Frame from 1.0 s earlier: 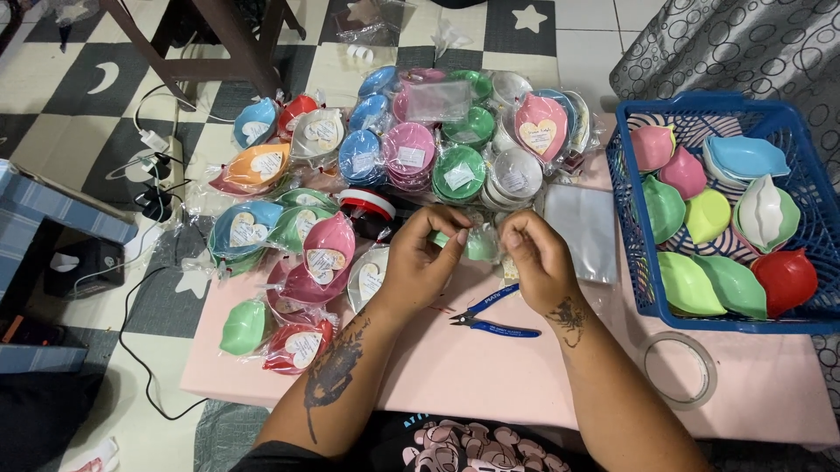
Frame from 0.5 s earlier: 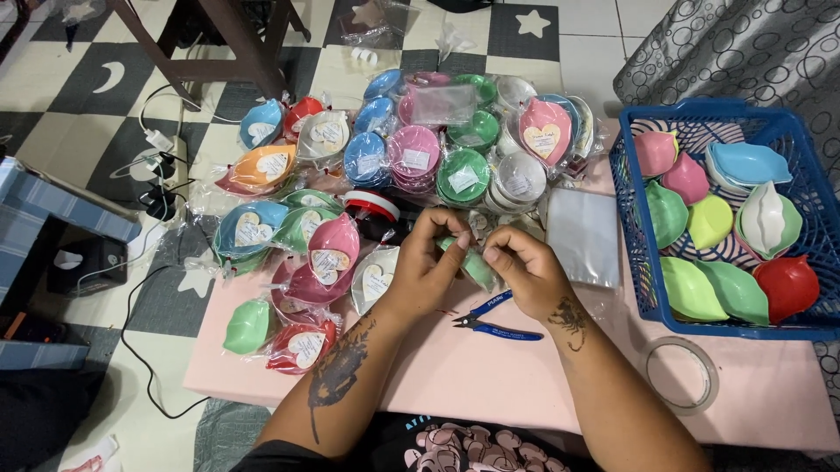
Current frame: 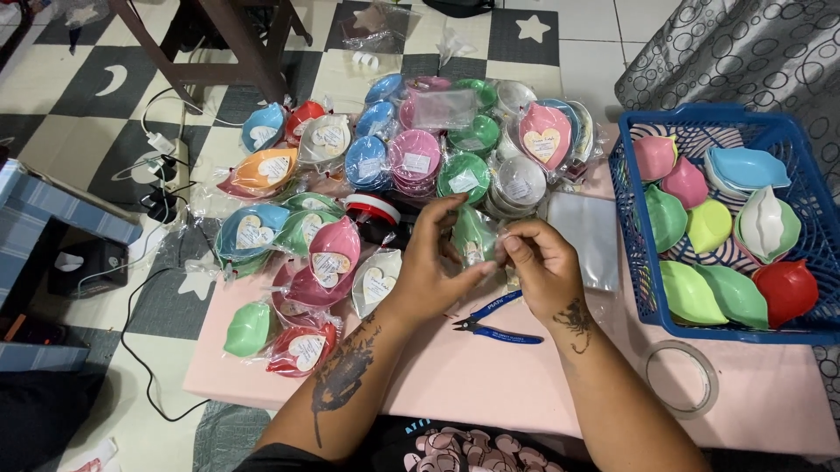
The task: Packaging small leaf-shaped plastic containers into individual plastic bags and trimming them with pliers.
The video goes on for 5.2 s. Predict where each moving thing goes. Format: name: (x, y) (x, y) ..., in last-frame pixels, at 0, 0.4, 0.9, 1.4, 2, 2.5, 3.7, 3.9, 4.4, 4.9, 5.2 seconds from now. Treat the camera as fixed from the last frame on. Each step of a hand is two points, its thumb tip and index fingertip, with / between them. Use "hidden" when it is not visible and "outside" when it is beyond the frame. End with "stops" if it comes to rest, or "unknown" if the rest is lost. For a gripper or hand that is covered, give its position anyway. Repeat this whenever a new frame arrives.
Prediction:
green leaf-shaped dish in clear plastic bag: (474, 237) (472, 241) (479, 240) (479, 247) (465, 245) (462, 249) (481, 233) (481, 230) (476, 228) (451, 208) (407, 192)
left hand: (494, 262)/(459, 201) (497, 263)/(475, 200) (495, 262)/(499, 213) (493, 263)/(490, 209) (479, 264)/(467, 202) (479, 265)/(467, 214) (494, 265)/(479, 198) (486, 264)/(481, 198) (481, 256)/(479, 208) (448, 224)/(443, 192) (388, 197)/(391, 169)
right hand: (511, 238)/(501, 240) (515, 235)/(505, 231) (514, 235)/(505, 237) (508, 235)/(501, 238) (492, 250)/(487, 237) (488, 256)/(480, 255) (501, 245)/(498, 244) (499, 244)/(494, 242) (494, 248)/(489, 244) (503, 237)/(490, 231) (504, 227)/(494, 208)

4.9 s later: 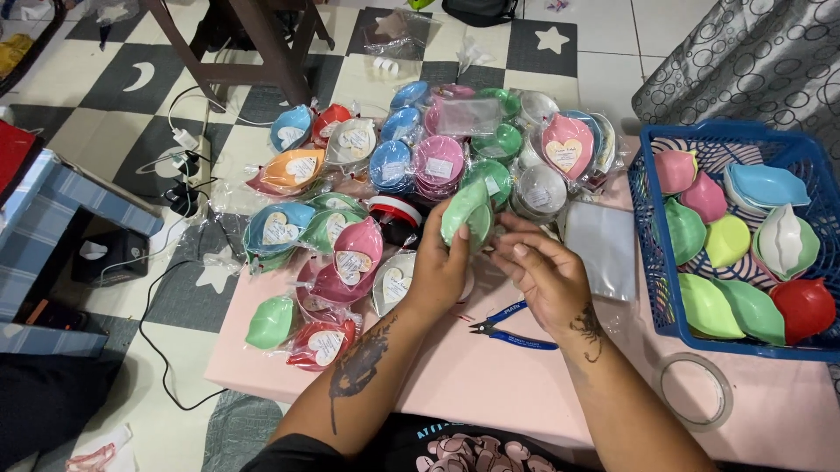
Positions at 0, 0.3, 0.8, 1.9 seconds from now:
green leaf-shaped dish in clear plastic bag: (467, 214) (425, 196) (395, 191) (405, 194)
left hand: (465, 229)/(460, 197) (406, 201)/(409, 174) (373, 201)/(370, 174) (384, 204)/(380, 175)
right hand: (519, 244)/(505, 237) (519, 234)/(510, 216) (461, 210)/(458, 209) (447, 212)/(455, 219)

